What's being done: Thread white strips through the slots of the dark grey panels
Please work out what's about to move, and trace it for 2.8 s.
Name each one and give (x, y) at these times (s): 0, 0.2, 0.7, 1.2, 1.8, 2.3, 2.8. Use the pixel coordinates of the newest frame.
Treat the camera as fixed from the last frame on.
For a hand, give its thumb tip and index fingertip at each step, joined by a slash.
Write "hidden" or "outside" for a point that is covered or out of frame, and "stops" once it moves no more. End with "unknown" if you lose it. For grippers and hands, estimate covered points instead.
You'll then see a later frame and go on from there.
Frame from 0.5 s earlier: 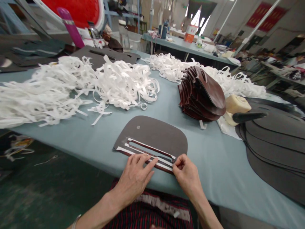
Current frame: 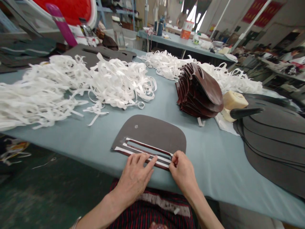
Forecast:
dark grey slotted panel with brown reverse: (151, 139) (151, 138) (152, 139) (152, 139) (152, 140) (153, 140) (167, 145)
left hand: (151, 168)/(158, 158) (149, 167)/(156, 158) (148, 165)/(155, 152) (151, 167)/(158, 156) (158, 171)/(163, 161) (165, 176)/(168, 163) (157, 172)/(161, 157)
right hand: (175, 163)/(174, 163) (168, 158)/(164, 157) (158, 157)/(155, 158) (165, 161)/(160, 161) (171, 168)/(165, 164) (176, 172)/(169, 171) (168, 182)/(166, 177)

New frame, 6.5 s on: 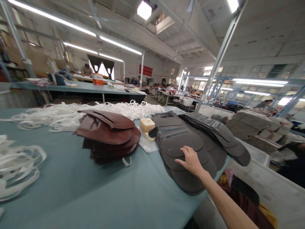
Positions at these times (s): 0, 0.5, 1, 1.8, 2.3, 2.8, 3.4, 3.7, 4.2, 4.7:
dark grey slotted panel with brown reverse: (180, 141) (211, 123) outside outside outside outside outside stops
right hand: (178, 160)/(181, 154) (208, 132)/(207, 131) outside outside outside (98, 226)/(109, 198) outside outside outside outside

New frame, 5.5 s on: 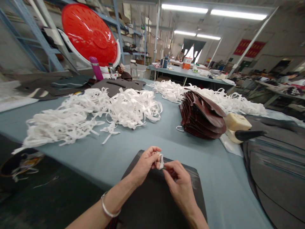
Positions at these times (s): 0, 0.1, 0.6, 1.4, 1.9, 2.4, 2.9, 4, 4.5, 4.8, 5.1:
curled white strip: (162, 161) (162, 161) (164, 171) (167, 158) (169, 145) (170, 134) stops
white strip: hidden hidden hidden hidden (143, 130) (143, 143) (163, 167) (167, 183) (171, 177) (172, 174) (170, 174)
left hand: (160, 152)/(161, 152) (161, 153)/(162, 152) (161, 168)/(162, 166) (162, 140)/(161, 145) (139, 130)/(141, 130) (135, 131)/(138, 131) (170, 171)/(169, 171) (147, 183)/(148, 174) (148, 168)/(145, 174) (147, 167)/(145, 172) (149, 167)/(145, 172)
right hand: (165, 170)/(163, 170) (165, 171)/(162, 172) (178, 168)/(178, 169) (162, 145)/(159, 142) (168, 135)/(164, 128) (153, 156)/(152, 162) (172, 168)/(171, 174) (192, 193)/(191, 199) (197, 185)/(199, 193) (197, 180)/(198, 188) (199, 181)/(198, 188)

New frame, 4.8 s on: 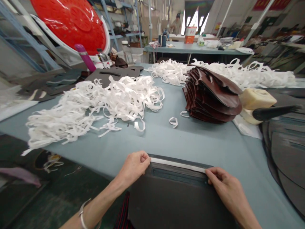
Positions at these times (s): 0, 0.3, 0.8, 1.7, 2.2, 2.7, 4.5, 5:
dark grey slotted panel with brown reverse: (176, 197) (176, 197) (176, 197) (176, 197) (161, 186) (166, 190) (149, 177) (156, 172)
white strip: (177, 165) (176, 164) (177, 164) (168, 154) (181, 165) (176, 164) hidden (169, 160)
white strip: hidden hidden hidden hidden hidden hidden (118, 135) (128, 148)
left hand: (150, 159)/(149, 164) (152, 159)/(149, 163) (152, 158)/(149, 162) (151, 158)/(151, 148) (148, 155)/(156, 145) (150, 155)/(158, 147) (114, 138)/(117, 137) (126, 139)/(130, 137)
right hand: (207, 170)/(208, 177) (209, 169)/(208, 177) (210, 169)/(210, 174) (167, 150)/(167, 152) (161, 154)/(156, 151) (208, 180)/(201, 179) (148, 158)/(143, 152) (136, 157)/(132, 160)

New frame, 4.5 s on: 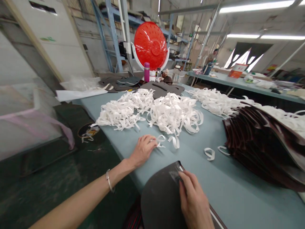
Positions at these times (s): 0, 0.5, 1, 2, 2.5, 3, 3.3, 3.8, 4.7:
dark grey slotted panel with brown reverse: (172, 204) (180, 201) (180, 201) (180, 201) (180, 201) (182, 228) (181, 228) outside outside
white strip: (157, 142) (165, 161) (203, 194) (200, 211) (190, 217) (186, 213) (188, 211) outside outside
left hand: (154, 144)/(156, 145) (162, 150)/(165, 150) (162, 129)/(158, 124) (184, 181)/(179, 182) (179, 184)/(169, 188) (176, 176)/(171, 175) (174, 172)/(171, 173) outside outside
right hand: (184, 183)/(179, 173) (175, 176)/(172, 177) (204, 183)/(203, 191) outside outside outside outside outside outside

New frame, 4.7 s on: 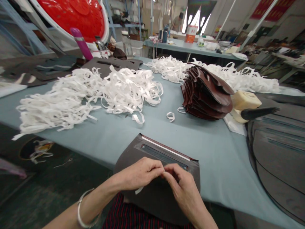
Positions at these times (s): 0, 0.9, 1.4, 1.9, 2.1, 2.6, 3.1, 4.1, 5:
dark grey slotted panel with brown reverse: (157, 175) (157, 175) (157, 175) (157, 175) (157, 175) (157, 175) (157, 175) (153, 167) (155, 171)
white strip: (141, 188) (163, 160) (163, 159) (164, 160) (164, 160) (164, 160) (163, 160) (155, 148) (156, 150)
left hand: (162, 170)/(161, 179) (140, 148)/(139, 151) (140, 148)/(140, 149) (147, 168)/(151, 153) (148, 168)/(153, 152) (151, 169)/(153, 154) (158, 175)/(163, 158) (137, 139)/(136, 131) (141, 146)/(146, 143)
right hand: (169, 172)/(167, 172) (186, 172)/(186, 177) (186, 170)/(187, 177) (190, 173)/(191, 178) (190, 173)/(192, 177) (190, 174)/(191, 177) (190, 174)/(188, 173) (162, 152)/(162, 155) (166, 163)/(159, 156)

